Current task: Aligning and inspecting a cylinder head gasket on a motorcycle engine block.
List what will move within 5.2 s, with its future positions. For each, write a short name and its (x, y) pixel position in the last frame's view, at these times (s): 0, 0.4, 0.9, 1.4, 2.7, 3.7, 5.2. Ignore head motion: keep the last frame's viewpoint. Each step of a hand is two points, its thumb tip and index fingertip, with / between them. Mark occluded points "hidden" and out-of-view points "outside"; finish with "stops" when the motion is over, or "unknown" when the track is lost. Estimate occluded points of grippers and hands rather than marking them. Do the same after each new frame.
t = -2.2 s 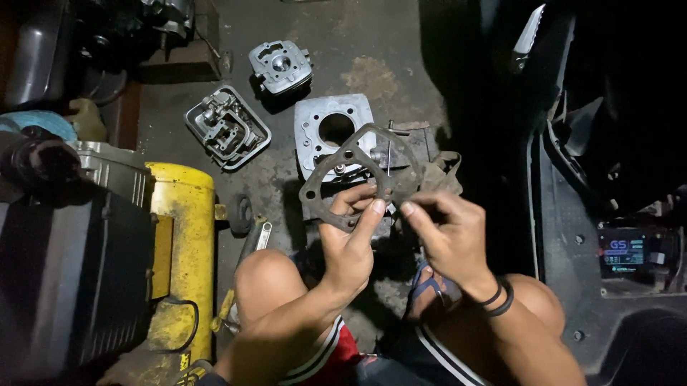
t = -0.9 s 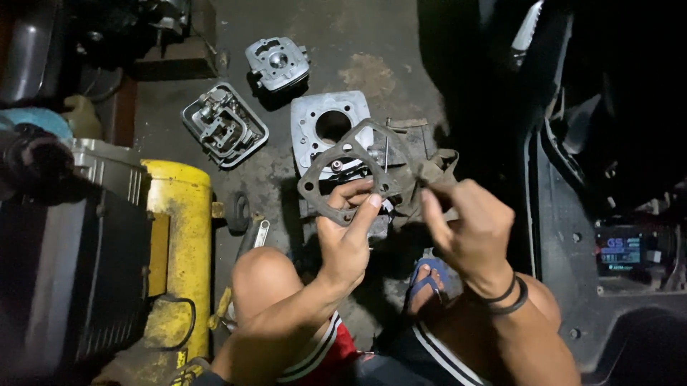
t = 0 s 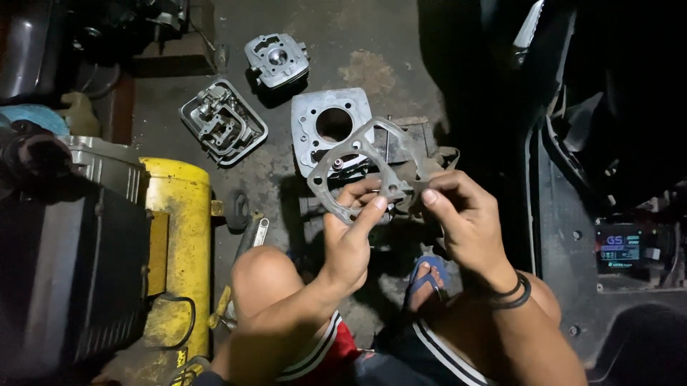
gray metal cylinder gasket: (366, 170) (378, 177) (377, 176) (375, 177) (376, 178) (379, 179) (386, 190)
thin metal scraper blade: (420, 189) (438, 185) (436, 190) (414, 201) (408, 207) (408, 208) (434, 192)
left hand: (382, 199)/(380, 185) (389, 208)/(391, 194) (389, 206)/(389, 194) (392, 209)/(390, 196) (402, 214)/(391, 193) (404, 220)/(394, 193) (395, 232)/(397, 210)
right hand: (427, 193)/(427, 195) (438, 183)/(438, 187) (440, 188)/(439, 192) (421, 200)/(423, 206) (415, 207)/(416, 209) (412, 208)/(420, 213) (443, 197)/(438, 200)

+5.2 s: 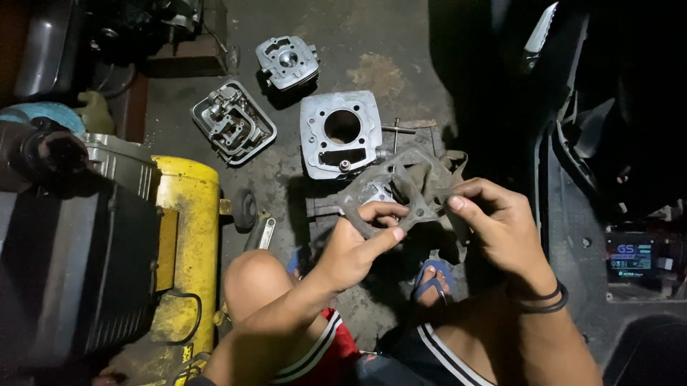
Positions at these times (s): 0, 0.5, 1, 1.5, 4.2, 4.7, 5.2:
gray metal cylinder gasket: (396, 193) (401, 196) (402, 196) (406, 201) (361, 288) (350, 267) (357, 269)
thin metal scraper blade: (444, 196) (453, 194) (454, 193) (457, 199) (434, 214) (417, 205) (409, 208)
left hand: (404, 235)/(407, 213) (386, 218)/(392, 202) (388, 220)/(394, 206) (357, 195)/(394, 205) (348, 345)/(365, 321) (338, 324)/(352, 302) (346, 323)/(343, 328)
right hand: (454, 202)/(449, 204) (461, 201)/(457, 203) (463, 198)/(458, 202) (464, 204)/(461, 206) (446, 217)/(437, 208) (427, 209)/(422, 186) (420, 215)/(423, 184)

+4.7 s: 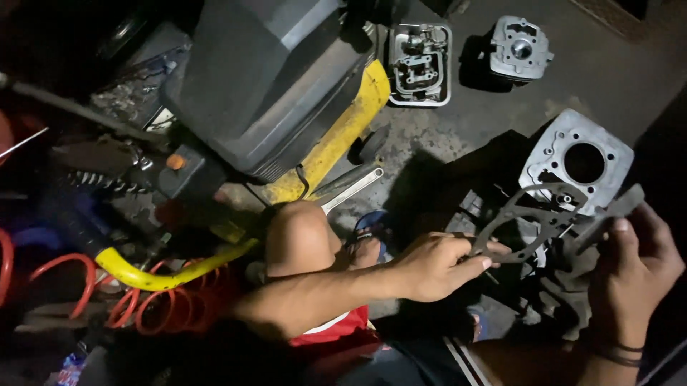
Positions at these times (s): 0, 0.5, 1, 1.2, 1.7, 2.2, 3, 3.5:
gray metal cylinder gasket: (529, 223) (532, 230) (525, 226) (519, 211) (493, 168) (485, 176) (468, 159) (433, 142)
thin metal scraper blade: (610, 216) (602, 212) (599, 211) (589, 210) (591, 206) (575, 191) (556, 190) (529, 183)
left hand: (481, 262)/(499, 254) (487, 267)/(472, 269) (484, 262)/(501, 251) (478, 251)/(497, 239) (465, 219)/(484, 203) (470, 231)/(483, 209) (459, 216)/(475, 193) (439, 189)/(454, 169)
right hand: (623, 226)/(632, 201) (612, 226)/(644, 199) (606, 223)/(639, 196) (598, 221)/(632, 193) (598, 217)/(627, 190) (582, 207)/(604, 181) (563, 206)/(589, 181) (537, 201)/(552, 179)

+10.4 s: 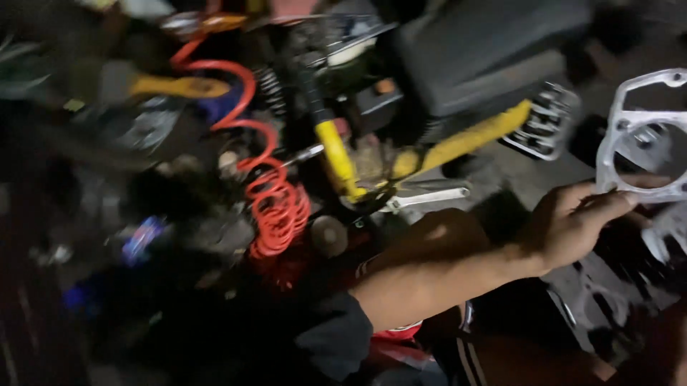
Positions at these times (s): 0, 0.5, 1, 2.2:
gray metal cylinder gasket: (647, 137) outside outside outside
left hand: (625, 201)/(647, 197) outside outside outside

